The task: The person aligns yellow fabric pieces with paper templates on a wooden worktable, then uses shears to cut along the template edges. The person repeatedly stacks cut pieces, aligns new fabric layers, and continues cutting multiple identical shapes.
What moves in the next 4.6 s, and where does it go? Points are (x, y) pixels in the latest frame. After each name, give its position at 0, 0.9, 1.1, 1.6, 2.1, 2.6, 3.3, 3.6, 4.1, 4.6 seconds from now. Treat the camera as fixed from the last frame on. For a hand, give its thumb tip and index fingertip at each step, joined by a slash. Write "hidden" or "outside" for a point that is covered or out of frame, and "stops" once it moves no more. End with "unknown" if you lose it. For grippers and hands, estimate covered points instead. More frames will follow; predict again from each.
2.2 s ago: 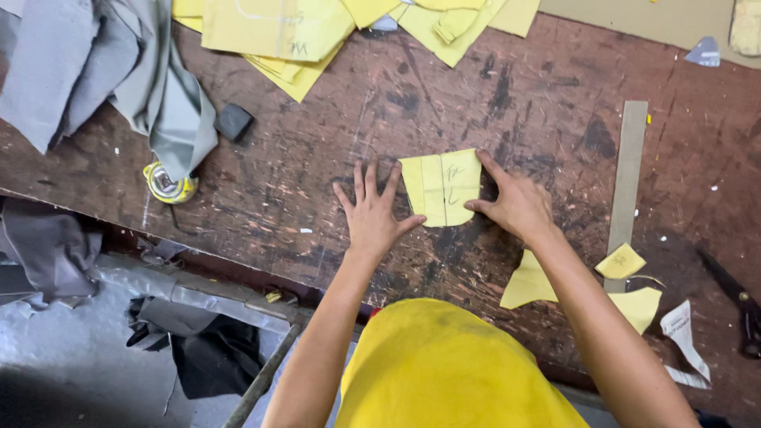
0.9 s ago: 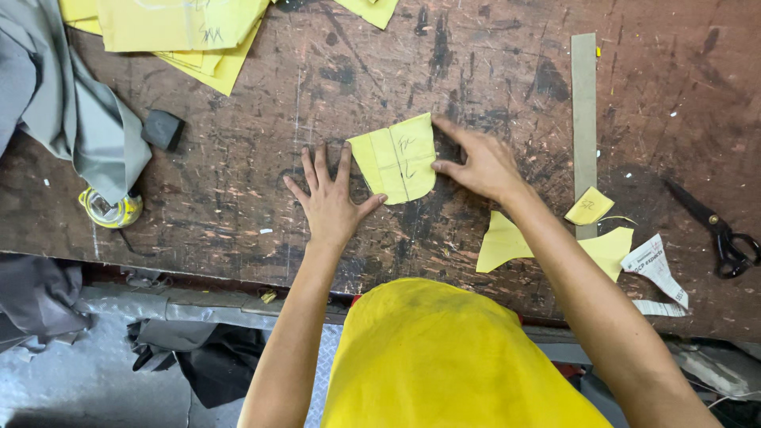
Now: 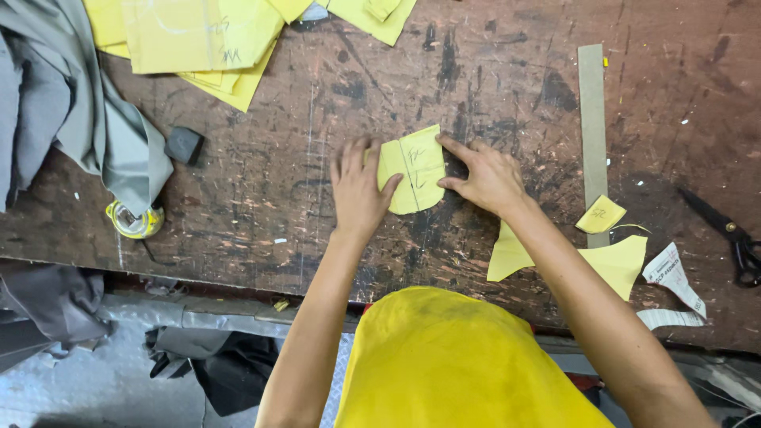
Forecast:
pale yellow pocket template: (410, 170) outside outside outside stops
small yellow template: (601, 215) (601, 215) (601, 215) (601, 215) (601, 215) (605, 201) outside stops
left hand: (404, 175)/(377, 133) (351, 7)/outside outside (467, 147)/(473, 130) (599, 236)/(620, 197) (605, 201)/(613, 192) outside outside outside outside
right hand: (440, 187)/(442, 137) (456, 162)/(468, 118) (459, 165)/(469, 124) (583, 190)/(592, 169) (663, 225)/(680, 205) (716, 208)/(727, 189) outside outside outside outside

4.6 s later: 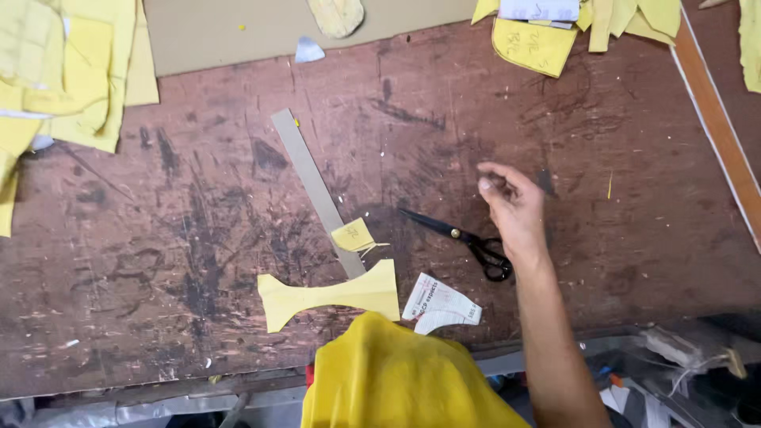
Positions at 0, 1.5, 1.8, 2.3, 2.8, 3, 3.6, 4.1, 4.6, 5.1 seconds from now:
white pocket template: (539, 10) (445, 182) (403, 190) (358, 210) (329, 233) (351, 229) (338, 247) (382, 161) (503, 170) (454, 186)
yellow pocket template with black center line: (534, 48) (534, 48) (534, 48) (534, 48) (511, 90) (477, 153) (388, 254) (381, 191) (480, 193) (437, 214)
small yellow template: (352, 235) (352, 235) (352, 235) (352, 235) (352, 235) (352, 235) (352, 235) (370, 231) (380, 228) (321, 259)
left hand: (215, 412)/(230, 352) (440, 214)/(427, 188) (390, 208)/(374, 187) (365, 232)/(346, 217) (336, 254)/(322, 239) (348, 247)/(342, 232) (390, 268)/(380, 240) (340, 238)/(327, 209) (372, 229)/(364, 199) (310, 253)/(303, 243)
right hand: (478, 181)/(479, 165) (469, 207)/(466, 204) (438, 220)/(443, 207) (486, 134)/(497, 116) (536, 100)/(540, 86) (517, 151)/(515, 138) (414, 235)/(395, 212) (393, 206)/(392, 193) (484, 206)/(483, 195) (447, 226)/(444, 211)

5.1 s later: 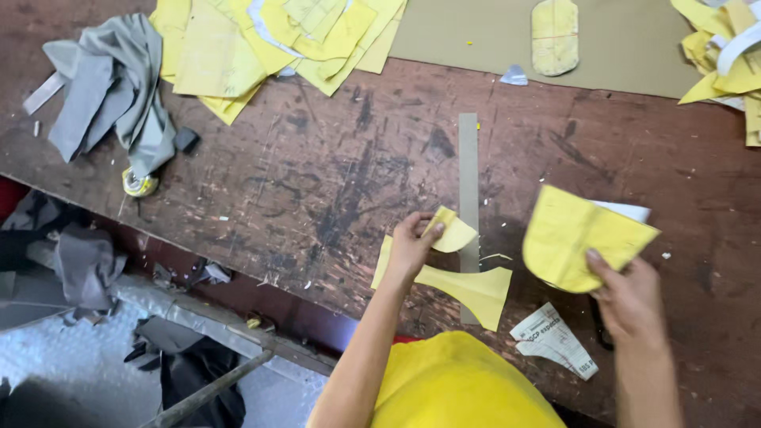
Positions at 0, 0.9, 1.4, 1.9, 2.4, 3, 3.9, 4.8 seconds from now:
pale yellow pocket template: (315, 14) (315, 14) (315, 14) (315, 14) (315, 14) (315, 14) (317, 4) (307, 41)
white pocket template: (624, 212) (436, 169) stops
yellow pocket template with black center line: (580, 238) (423, 194) stops
small yellow template: (451, 231) (379, 236) (354, 232) (368, 224) (356, 210) (423, 202) (393, 164) (393, 164)
left hand: (443, 222)/(438, 212) (386, 230)/(399, 226) (377, 242)/(392, 220) (384, 241)/(393, 231) (381, 232)/(387, 219) (441, 198)/(446, 184) (323, 12)/outside (300, 31)/(289, 14)
right hand: (588, 252)/(588, 238) (390, 239)/(401, 217) (391, 247)/(402, 236) (403, 249)/(415, 232) (393, 244)/(408, 227) (450, 244)/(459, 246) (494, 287)/(504, 285) (427, 242)/(442, 232)

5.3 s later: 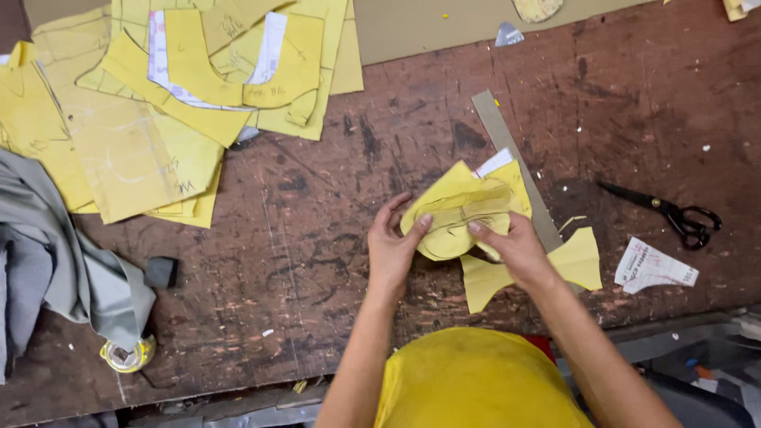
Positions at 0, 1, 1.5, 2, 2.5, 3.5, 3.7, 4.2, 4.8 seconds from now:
pale yellow pocket template: (458, 214) (549, 169) (462, 203) (462, 226) (436, 235) stops
yellow U-shaped neckline template: (220, 89) (220, 89) (220, 89) (220, 89) (220, 89) (178, 156) (150, 166) (129, 144) (74, 112)
short curved yellow template: hidden hidden hidden hidden (208, 148) (208, 148) (208, 148) (223, 133) (235, 120)
left hand: (431, 220)/(412, 194) (468, 241)/(450, 211) (442, 219)/(427, 192) (455, 219)/(446, 189) (318, 161)/(291, 132) (207, 166)/(187, 143) (179, 177)/(161, 156) (244, 168)/(207, 131) (257, 165)/(248, 163)
right hand: (472, 223)/(469, 210) (557, 190)/(558, 176) (489, 212)/(509, 184) (475, 240)/(507, 210) (480, 233)/(495, 213) (462, 245)/(490, 207) (464, 245)/(492, 207) (460, 241)/(489, 207) (477, 227)/(499, 200)

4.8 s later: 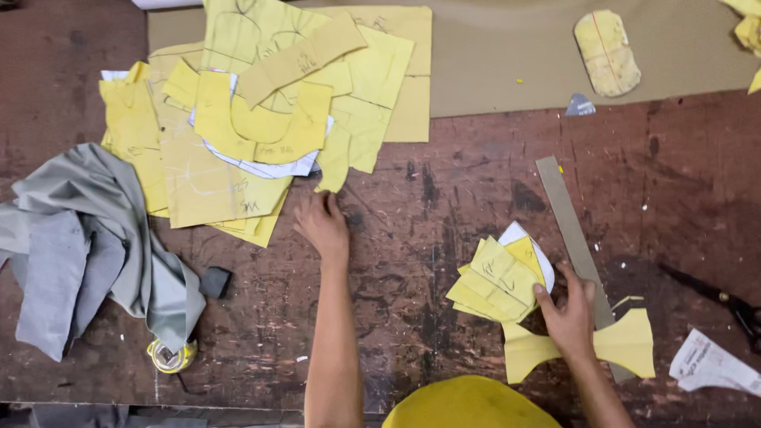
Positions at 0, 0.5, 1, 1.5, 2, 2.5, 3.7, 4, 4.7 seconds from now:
pale yellow pocket template: (495, 282) (482, 278) (484, 283) (472, 283) (501, 289) (539, 247) stops
short curved yellow template: (334, 160) (365, 295) (280, 169) (276, 111) stops
long yellow neckband template: hidden hidden hidden hidden hidden hidden outside outside (696, 342)
left hand: (332, 195)/(324, 192) (328, 287)/(300, 275) (229, 153)/(200, 138) (291, 171)/(249, 155) (381, 245)/(359, 225) (657, 266)/(674, 240) outside outside (501, 330)/(475, 318)
right hand: (536, 287)/(562, 263) (496, 281)/(507, 256) (467, 303)/(470, 281) (474, 299)/(476, 281) (541, 293)/(540, 285) (749, 196)/outside outside outside (705, 321)/(686, 304)

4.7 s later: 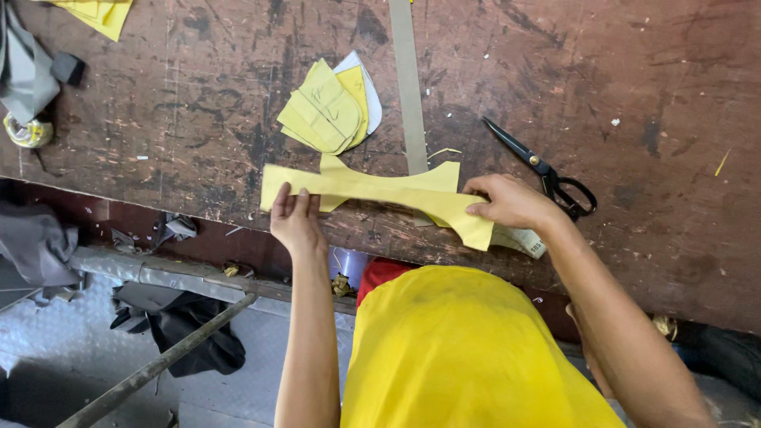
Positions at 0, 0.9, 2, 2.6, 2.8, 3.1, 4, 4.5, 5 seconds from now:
long yellow neckband template: (378, 190) (309, 215) stops
white printed neckband template: (521, 240) (529, 230) (391, 186) (397, 176) (420, 164) (371, 200) stops
white and yellow curved strip template: outside outside outside outside outside outside (510, 124) (381, 187) (392, 187)
left hand: (303, 191)/(289, 180) (392, 210)/(386, 176) (385, 199)/(384, 177) (413, 217)/(407, 180) (398, 211)/(392, 181) (397, 194)/(386, 173) (442, 114)/(395, 91) (290, 184)/(257, 176) (347, 212)/(332, 197)
right hand: (470, 212)/(468, 199) (544, 246)/(553, 230) (443, 213)/(434, 190) (466, 214)/(466, 191) (543, 139)/(548, 125) outside (535, 166)/(521, 164) (490, 219)/(488, 213) (498, 210)/(496, 193)

